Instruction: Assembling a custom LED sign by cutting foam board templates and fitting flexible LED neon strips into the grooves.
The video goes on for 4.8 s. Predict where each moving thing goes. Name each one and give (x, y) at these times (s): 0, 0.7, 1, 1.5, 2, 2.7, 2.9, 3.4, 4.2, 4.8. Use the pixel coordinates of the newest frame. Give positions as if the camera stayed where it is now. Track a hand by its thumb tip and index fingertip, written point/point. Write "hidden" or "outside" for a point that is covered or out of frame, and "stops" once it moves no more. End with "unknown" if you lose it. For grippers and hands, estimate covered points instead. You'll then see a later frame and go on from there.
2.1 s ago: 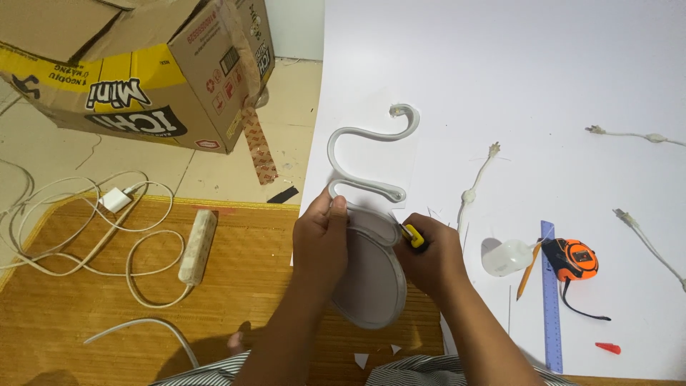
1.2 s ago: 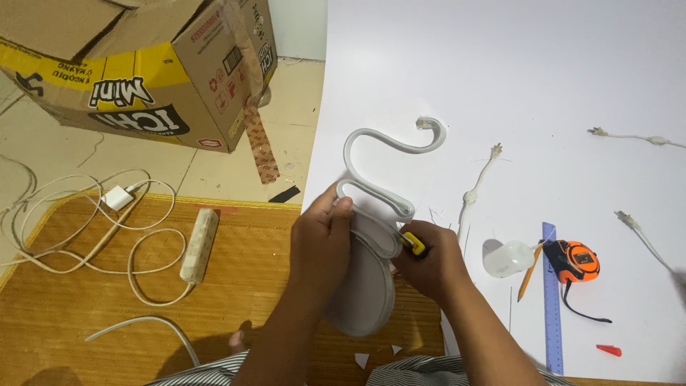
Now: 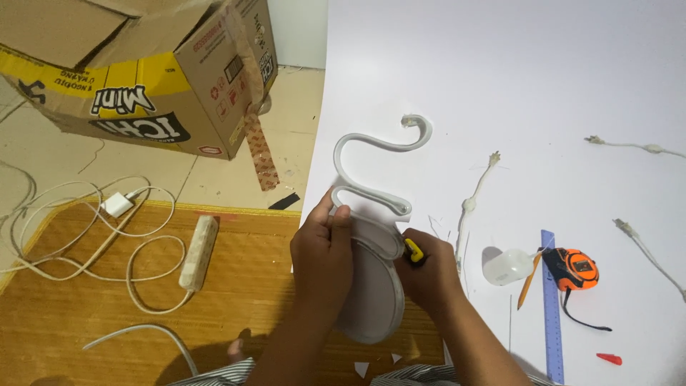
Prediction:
left hand: (341, 206)/(332, 189) (344, 205)/(335, 192) (347, 204)/(339, 192) (349, 204)/(341, 192) (351, 205)/(342, 194) (352, 206)/(344, 192) (351, 205)/(344, 194) (351, 203)/(340, 184) (359, 204)/(343, 182) (357, 203)/(343, 182)
right hand: (396, 250)/(397, 257) (401, 249)/(399, 248) (402, 250)/(398, 246) (402, 253)/(403, 244) (403, 253)/(404, 246) (399, 253)/(403, 235) (400, 254)/(403, 238) (397, 258)/(398, 242) (397, 258)/(404, 239) (396, 256)/(402, 236)

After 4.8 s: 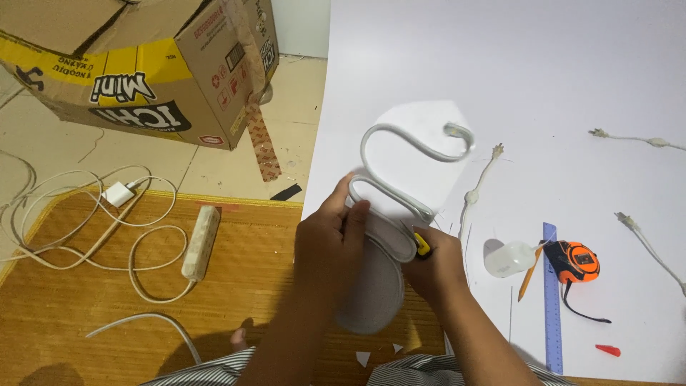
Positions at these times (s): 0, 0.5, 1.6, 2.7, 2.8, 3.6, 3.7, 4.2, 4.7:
white foam board cutout with LED neon strip: (393, 217) (396, 218) (369, 227) (373, 229) (374, 228) (379, 230) (380, 232) (380, 235) (385, 236)
yellow and black utility knife: (421, 244) (426, 245) (405, 244) (407, 252) (407, 252) (411, 254) stops
left hand: (362, 195)/(347, 175) (369, 197)/(355, 178) (341, 194)/(350, 221) (348, 196)/(346, 211) (348, 194)/(348, 208) (354, 196)/(353, 208) (355, 198)/(353, 209) (359, 198)/(360, 213) (364, 201)/(366, 214)
right hand: (398, 250)/(404, 230) (405, 245)/(404, 237) (391, 249)/(392, 249) (398, 255)/(400, 263) stops

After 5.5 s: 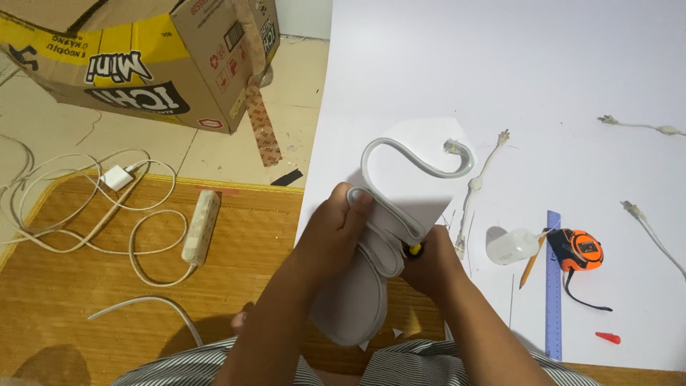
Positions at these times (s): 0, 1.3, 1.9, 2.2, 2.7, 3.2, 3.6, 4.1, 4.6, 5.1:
white foam board cutout with LED neon strip: (386, 227) (356, 202) (363, 200) (377, 202) (386, 207) (391, 209) (388, 209) (357, 191) (369, 203) (322, 173)
yellow and black utility knife: (414, 249) (422, 231) (405, 230) (412, 229) (416, 230) (420, 231) (417, 230) (430, 209) (425, 211) (443, 230)
left hand: (365, 193)/(364, 207) (325, 170)/(338, 185) (331, 167)/(339, 185) (347, 171)/(349, 186) (357, 175)/(357, 191) (364, 177)/(360, 192) (362, 179)/(360, 194) (338, 170)/(326, 185) (351, 181)/(342, 194) (293, 167)/(294, 183)
right hand: (384, 245)/(408, 252) (393, 235)/(398, 242) (400, 236)/(400, 242) (400, 234)/(398, 227) (399, 235)/(400, 222) (403, 237)/(402, 216) (404, 236)/(401, 221) (401, 210)/(395, 208) (392, 213)/(398, 219) (426, 226)/(430, 230)

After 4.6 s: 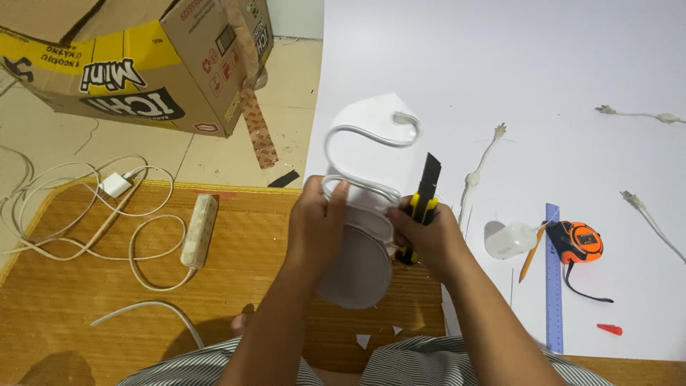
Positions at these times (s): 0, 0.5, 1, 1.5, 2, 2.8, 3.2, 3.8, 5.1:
white foam board cutout with LED neon strip: (364, 202) (316, 173) (380, 238) (369, 237) (372, 242) (389, 170) (358, 116) (412, 146) (372, 204)
yellow and black utility knife: (420, 208) (441, 227) (435, 206) (433, 224) (446, 218) (410, 231) (457, 206) (446, 206) (419, 218)
left hand: (345, 180)/(337, 193) (287, 168)/(289, 184) (370, 229)/(363, 229) (350, 194)/(353, 205) (356, 197)/(355, 206) (281, 161)/(350, 162) (316, 184)/(318, 154) (323, 178)/(338, 180) (358, 189)/(366, 190)
right hand: (388, 211)/(393, 217) (423, 223)/(428, 227) (409, 204)/(418, 215) (406, 221)/(411, 224) (433, 210)/(413, 209) (410, 207)/(378, 201) (433, 189)/(429, 176) (423, 197)/(431, 202) (443, 200)/(404, 162)

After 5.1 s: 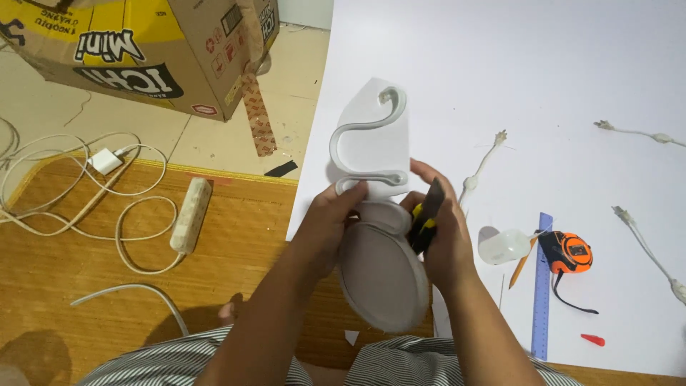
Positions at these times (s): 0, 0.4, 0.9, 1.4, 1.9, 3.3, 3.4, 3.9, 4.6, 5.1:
white foam board cutout with LED neon strip: (377, 200) (370, 211) (359, 224) (362, 228) (364, 228) (368, 217) (369, 217) (366, 194) (351, 183) (373, 208)
yellow and black utility knife: (424, 218) (438, 234) (418, 242) (417, 243) (416, 242) (412, 226) (414, 223) (435, 213) (444, 202) (420, 220)
left hand: (363, 184)/(370, 187) (356, 165)/(370, 192) (362, 183)/(356, 201) (363, 184)/(358, 200) (364, 184)/(358, 202) (364, 165)/(358, 187) (359, 164)/(358, 184) (348, 155)/(345, 165) (329, 152)/(332, 165) (356, 167)/(359, 181)
right hand: (453, 201)/(412, 161) (474, 207)/(407, 179) (419, 231)/(427, 254) (423, 236)/(424, 253) (419, 235)/(423, 255) (414, 221)/(401, 224) (416, 219)/(403, 224) (414, 208)/(404, 196) (420, 199)/(443, 190) (426, 203)/(394, 169)

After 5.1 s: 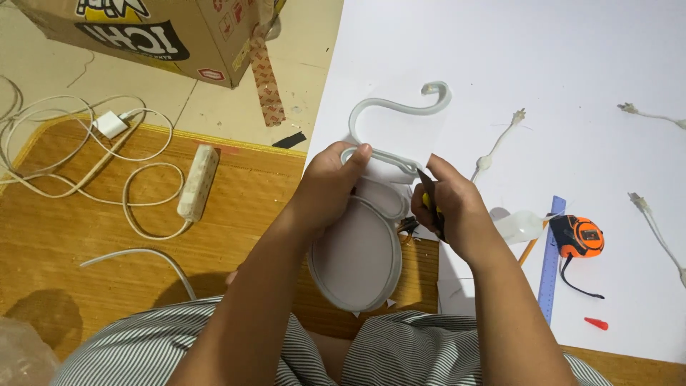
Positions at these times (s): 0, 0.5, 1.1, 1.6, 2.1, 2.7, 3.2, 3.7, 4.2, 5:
white foam board cutout with LED neon strip: (381, 188) (382, 191) (380, 202) (383, 200) (385, 199) (391, 195) (386, 195) (389, 199) (388, 198) (395, 205)
left hand: (365, 143)/(366, 160) (374, 141)/(371, 164) (376, 145)/(368, 170) (379, 147)/(371, 173) (380, 147)/(371, 176) (380, 149)/(371, 174) (379, 147)/(373, 173) (382, 153)/(378, 182) (387, 161)/(385, 193) (393, 160)/(386, 184)
right hand: (439, 183)/(405, 148) (428, 187)/(409, 151) (417, 206)/(408, 195) (421, 208)/(406, 188) (422, 203)/(404, 188) (421, 194)/(408, 212) (421, 209)/(398, 197) (398, 210)/(399, 210) (386, 223)/(388, 224) (399, 205)/(410, 213)

